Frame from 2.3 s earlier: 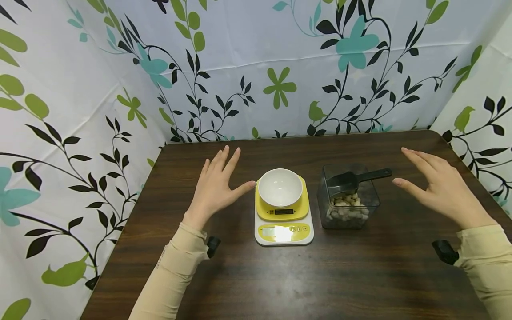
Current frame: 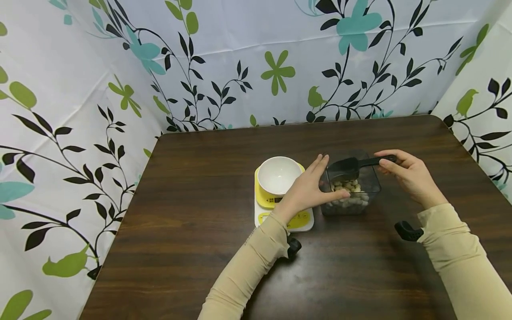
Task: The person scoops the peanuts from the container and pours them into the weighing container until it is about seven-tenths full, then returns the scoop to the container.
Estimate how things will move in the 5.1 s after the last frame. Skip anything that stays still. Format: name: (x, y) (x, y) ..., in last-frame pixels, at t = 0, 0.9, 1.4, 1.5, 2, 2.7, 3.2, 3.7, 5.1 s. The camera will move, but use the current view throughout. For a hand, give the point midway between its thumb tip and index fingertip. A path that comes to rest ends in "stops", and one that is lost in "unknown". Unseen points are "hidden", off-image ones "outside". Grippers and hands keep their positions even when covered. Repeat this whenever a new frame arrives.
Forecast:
black plastic scoop: (354, 165) (366, 160) (365, 160) (364, 163) (360, 164) (360, 165) (359, 167) (357, 167) (355, 168)
right hand: (371, 158) (379, 149) (368, 152) (365, 154) (370, 153) (371, 154) (371, 157) stops

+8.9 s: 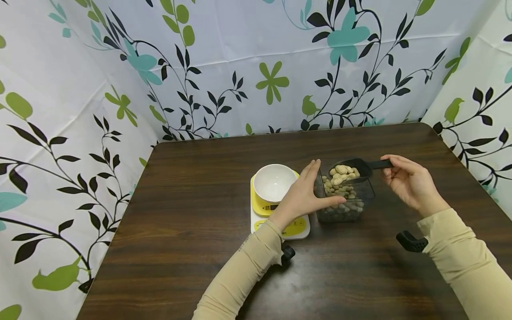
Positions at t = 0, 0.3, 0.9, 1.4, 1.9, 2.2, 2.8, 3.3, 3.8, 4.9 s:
black plastic scoop: hidden hidden (333, 147) (315, 152) (305, 158) (302, 162) (301, 170) (300, 174) (300, 174) (319, 160)
scoopful of peanuts: hidden hidden (313, 151) (295, 156) (288, 162) (287, 166) (287, 176) (283, 183) (274, 189) (274, 189)
left hand: (326, 177) (320, 170) (294, 161) (276, 168) (270, 177) (271, 180) (271, 182) (271, 182) (271, 182) (282, 173)

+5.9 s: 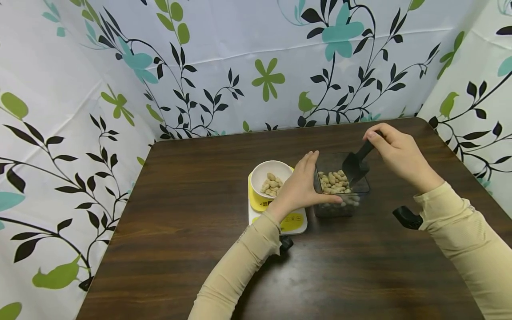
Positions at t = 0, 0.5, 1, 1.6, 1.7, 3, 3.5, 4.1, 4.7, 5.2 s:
black plastic scoop: (358, 163) (352, 168) (349, 170) (347, 171) (344, 172) (347, 178) stops
right hand: (359, 136) (350, 143) (342, 148) (353, 149) (352, 153) (361, 166) (361, 163) (364, 169) stops

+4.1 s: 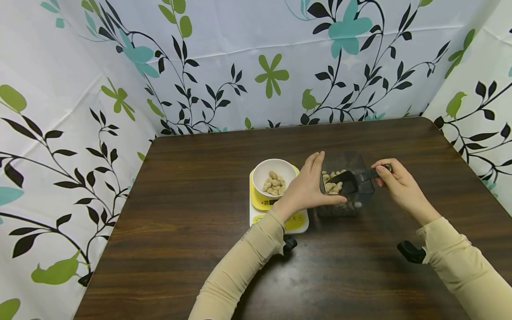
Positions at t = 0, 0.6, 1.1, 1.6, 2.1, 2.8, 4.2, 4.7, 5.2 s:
black plastic scoop: (353, 180) (353, 179) (351, 179) (350, 178) (351, 172) (353, 171) (355, 169) (356, 169) (355, 158)
scoopful of peanuts: (333, 187) (333, 186) (332, 185) (334, 184) (334, 176) (333, 174) (335, 172) (336, 171) (334, 160)
right hand: (369, 169) (371, 168) (368, 168) (369, 166) (373, 164) (376, 166) (378, 166) (379, 164) (379, 152)

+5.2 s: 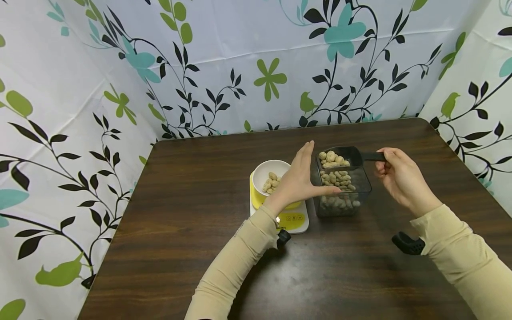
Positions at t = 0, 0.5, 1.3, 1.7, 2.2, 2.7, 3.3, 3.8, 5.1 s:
black plastic scoop: (352, 157) (328, 146) (306, 155) (301, 162) (300, 166) (299, 168) (301, 166) (302, 162) (349, 150)
scoopful of peanuts: (332, 160) (308, 150) (290, 162) (288, 168) (286, 172) (284, 176) (277, 181) stops
left hand: (321, 163) (296, 155) (271, 166) (271, 172) (271, 175) unknown
right hand: (375, 151) (351, 137) (324, 143) (321, 148) (317, 151) (314, 152) (312, 150) (314, 146) (367, 129)

